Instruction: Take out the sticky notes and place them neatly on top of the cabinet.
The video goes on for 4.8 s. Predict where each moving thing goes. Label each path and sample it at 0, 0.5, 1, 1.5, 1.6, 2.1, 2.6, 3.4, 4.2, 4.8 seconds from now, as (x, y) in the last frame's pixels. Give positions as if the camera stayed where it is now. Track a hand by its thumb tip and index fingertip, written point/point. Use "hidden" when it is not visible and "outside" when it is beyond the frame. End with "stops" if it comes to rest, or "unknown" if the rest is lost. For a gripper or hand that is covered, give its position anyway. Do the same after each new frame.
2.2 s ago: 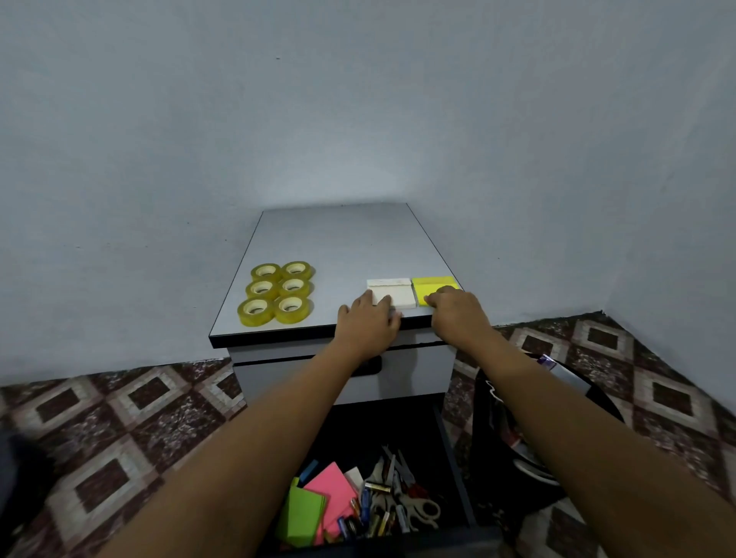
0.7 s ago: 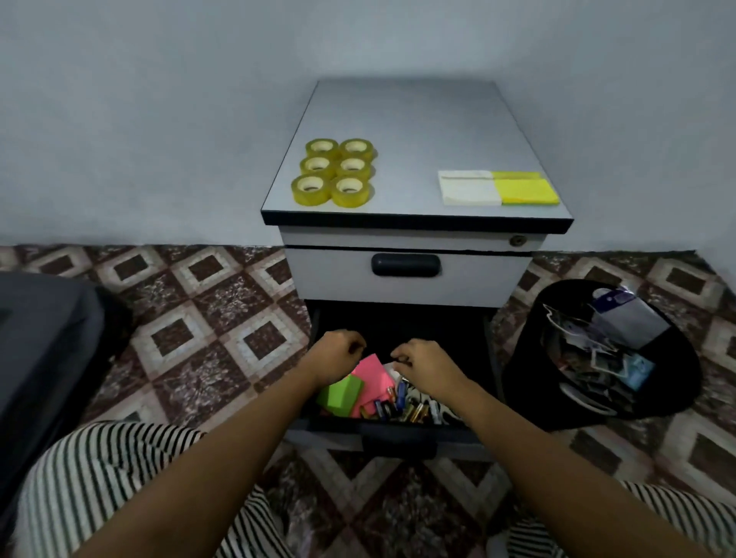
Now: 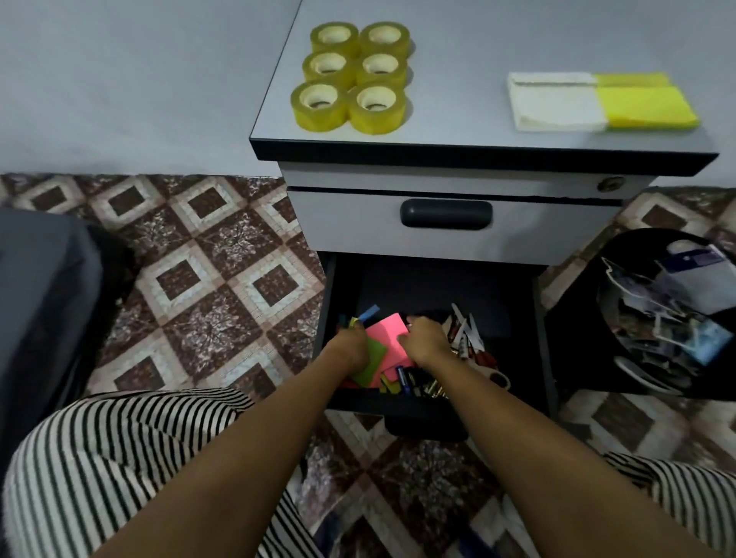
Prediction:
green sticky note pad: (370, 360) (373, 360) (388, 336) (509, 268) (546, 229) (580, 56) (559, 90) (578, 79) (564, 98) (564, 98)
pink sticky note pad: (391, 341) (395, 337) (431, 313) (575, 277) (611, 246) (682, 76) (635, 95) (659, 85) (655, 104) (655, 104)
pink sticky note pad: hidden hidden (409, 360) (409, 360) (409, 360) (409, 360) (409, 360) (409, 360) (396, 349) (394, 345)
left hand: (357, 339)/(349, 314) (362, 341)/(356, 323) (372, 312)/(382, 309) (478, 226)/(486, 232) (505, 187)/(519, 192) (514, 60)/(535, 53) (513, 80)/(502, 89) (535, 77)/(527, 69) (361, 351)/(366, 336) (358, 348)/(363, 343)
right hand: (404, 335)/(406, 335) (400, 327)/(409, 331) (445, 307)/(444, 301) (581, 263)/(567, 252) (621, 232)/(605, 218) (714, 96)/(695, 74) (686, 92)/(679, 109) (709, 95)/(713, 93) (410, 350)/(409, 340) (409, 342)/(404, 342)

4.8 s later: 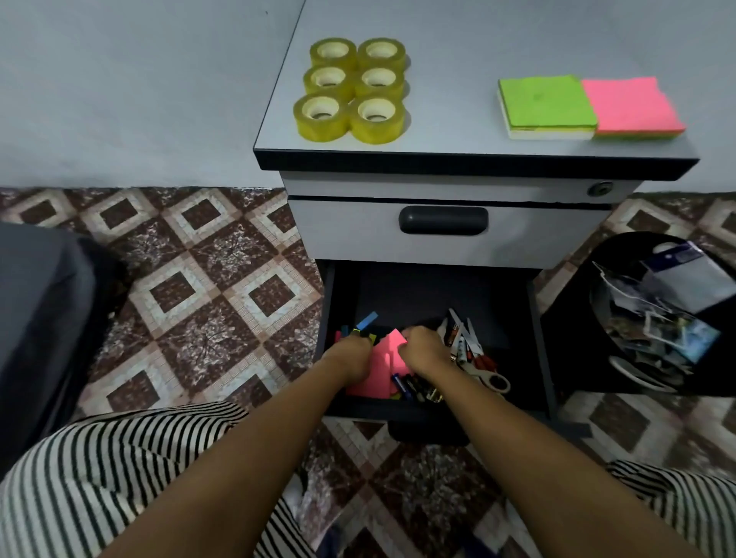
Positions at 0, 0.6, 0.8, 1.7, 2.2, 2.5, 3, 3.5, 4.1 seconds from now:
pink sticky note pad: (371, 373) (363, 362) (370, 342) (577, 111) (543, 89) (555, 91) (558, 91) stops
pink sticky note pad: (394, 351) (398, 347) (409, 325) (675, 158) (645, 98) (629, 100) (629, 100) (662, 93) (662, 93)
yellow sticky note pad: hidden (404, 368) (404, 368) (404, 368) (404, 368) (404, 368) (404, 368) (404, 368) (395, 355)
left hand: (358, 354)/(362, 349) (360, 337)/(362, 337) (361, 319)/(365, 320) (515, 122)/(526, 106) (507, 92)/(490, 107) (507, 100)/(504, 102) (517, 86)/(512, 101) (449, 276)/(451, 271) (377, 338)/(387, 319)
right hand: (409, 347)/(403, 348) (408, 329)/(405, 330) (424, 310)/(420, 309) (692, 150)/(680, 117) (698, 83)/(678, 90) (677, 90)/(659, 108) (677, 77)/(662, 95) (527, 281)/(527, 268) (424, 335)/(414, 317)

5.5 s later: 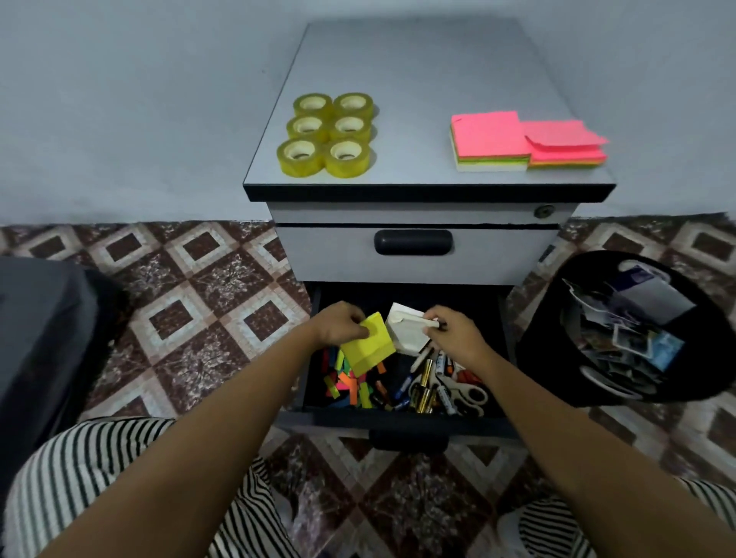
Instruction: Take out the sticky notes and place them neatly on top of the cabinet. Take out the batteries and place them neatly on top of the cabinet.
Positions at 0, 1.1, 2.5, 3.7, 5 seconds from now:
yellow sticky note pad: (368, 343) (485, 136) (545, 121) (555, 127) (555, 127)
white sticky note pad: (409, 328) (581, 146) hidden (503, 128) (503, 128)
left hand: (365, 332)/(359, 336) (459, 129)/(461, 129) (530, 107)/(506, 125) (382, 366)/(380, 359) (387, 396)/(385, 387)
right hand: (428, 329)/(423, 324) (636, 139)/(635, 135) (589, 109)/(584, 114) (441, 366)/(435, 370) (404, 390)/(406, 387)

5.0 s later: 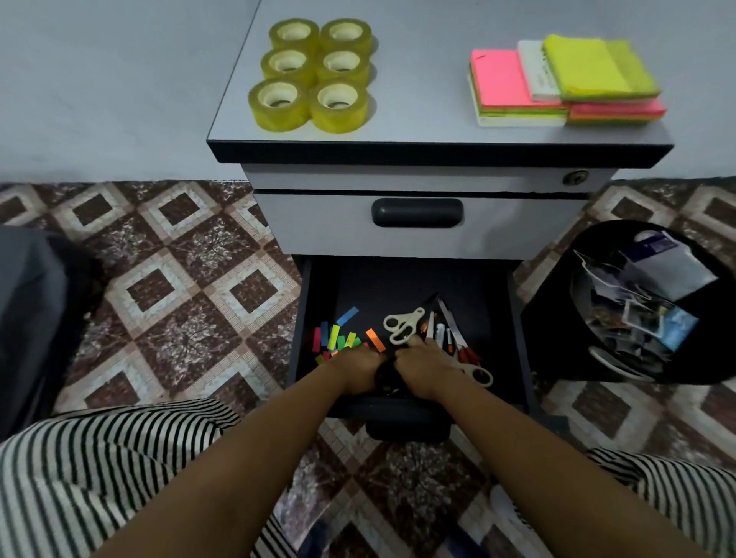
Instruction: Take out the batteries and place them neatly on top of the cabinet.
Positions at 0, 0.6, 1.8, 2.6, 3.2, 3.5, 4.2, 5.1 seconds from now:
black and orange batteries: (379, 374) (378, 372) (399, 352) (423, 236) (453, 105) stops
blue AA battery: hidden (398, 374) (424, 337) (453, 235) (483, 95) (472, 103) (464, 113) (421, 121)
blue AA battery: hidden hidden (436, 341) (475, 261) (506, 110) (497, 111) (491, 101) (476, 107)
left hand: (383, 378)/(381, 367) (382, 375)/(373, 378) (403, 350)/(398, 359) (431, 231)/(416, 232) (465, 100)/(442, 89) (454, 99)/(434, 88) (444, 97)/(427, 91) (389, 45)/(389, 52)
right hand: (402, 371)/(403, 367) (400, 373)/(401, 370) (422, 345)/(426, 351) (454, 247)/(457, 252) (482, 97)/(519, 80) (469, 100)/(503, 79) (468, 71)/(520, 62) (411, 87)/(440, 67)

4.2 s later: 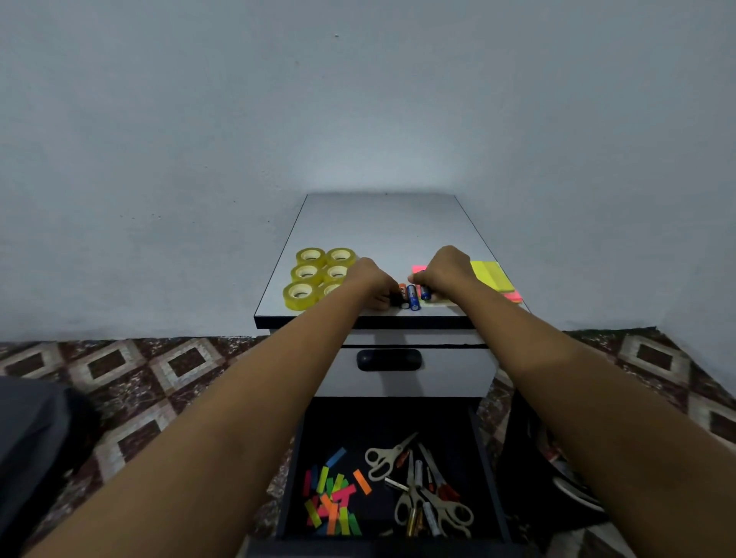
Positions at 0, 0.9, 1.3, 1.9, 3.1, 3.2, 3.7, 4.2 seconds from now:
blue AA battery: (413, 297) (386, 301) (385, 294) stops
gold and black batteries: hidden hidden hidden (411, 520) (411, 520) (411, 520) (415, 515) (395, 510)
white and gold batteries: hidden hidden hidden (395, 483) (399, 497) (404, 493) (424, 492) (421, 505)
left hand: (398, 291)/(387, 288) (364, 269)/(364, 272) (376, 280)/(373, 286) (380, 467)/(380, 468) (397, 520)/(390, 522) (398, 524)/(390, 527) (414, 516)/(405, 521) (399, 505)/(397, 513)
right hand: (410, 278)/(434, 276) (378, 285)/(392, 278) (379, 275)/(389, 274) (404, 466)/(405, 470) (405, 497)/(403, 497) (409, 496)/(414, 500) (428, 498)/(428, 467) (435, 503)/(433, 502)

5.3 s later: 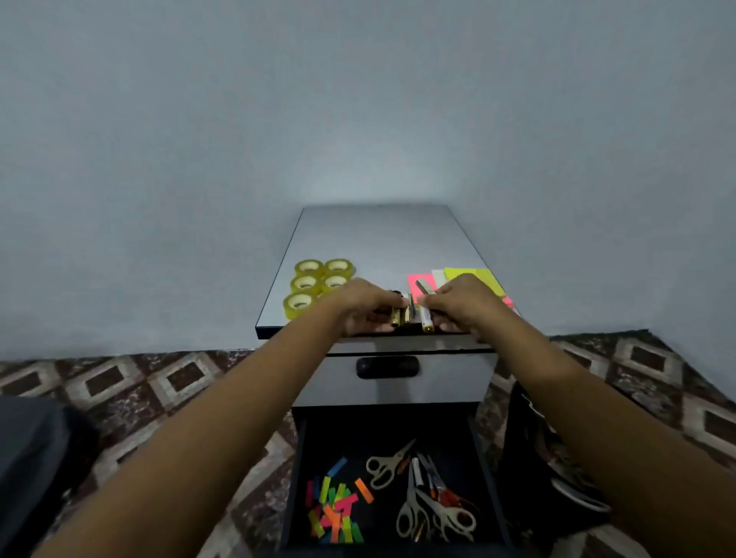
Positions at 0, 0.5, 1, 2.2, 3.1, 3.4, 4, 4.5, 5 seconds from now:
gold and black batteries: (399, 313) (382, 275) (386, 281) stops
white and gold batteries: (425, 312) (408, 272) (402, 282) stops
left hand: (407, 307)/(401, 304) (390, 267)/(376, 265) (397, 279)/(385, 274) (381, 261)/(382, 263) (378, 278)/(376, 275) (383, 279)/(379, 278) (397, 270)/(395, 267) (376, 469)/(377, 470) (383, 526)/(383, 526)
right hand: (418, 300)/(427, 311) (400, 265)/(415, 267) (400, 266)/(413, 265) (383, 264)/(386, 260) (406, 276)/(404, 276) (406, 280)/(404, 283) (406, 278)/(403, 270) (414, 465)/(412, 461) (426, 512)/(420, 504)

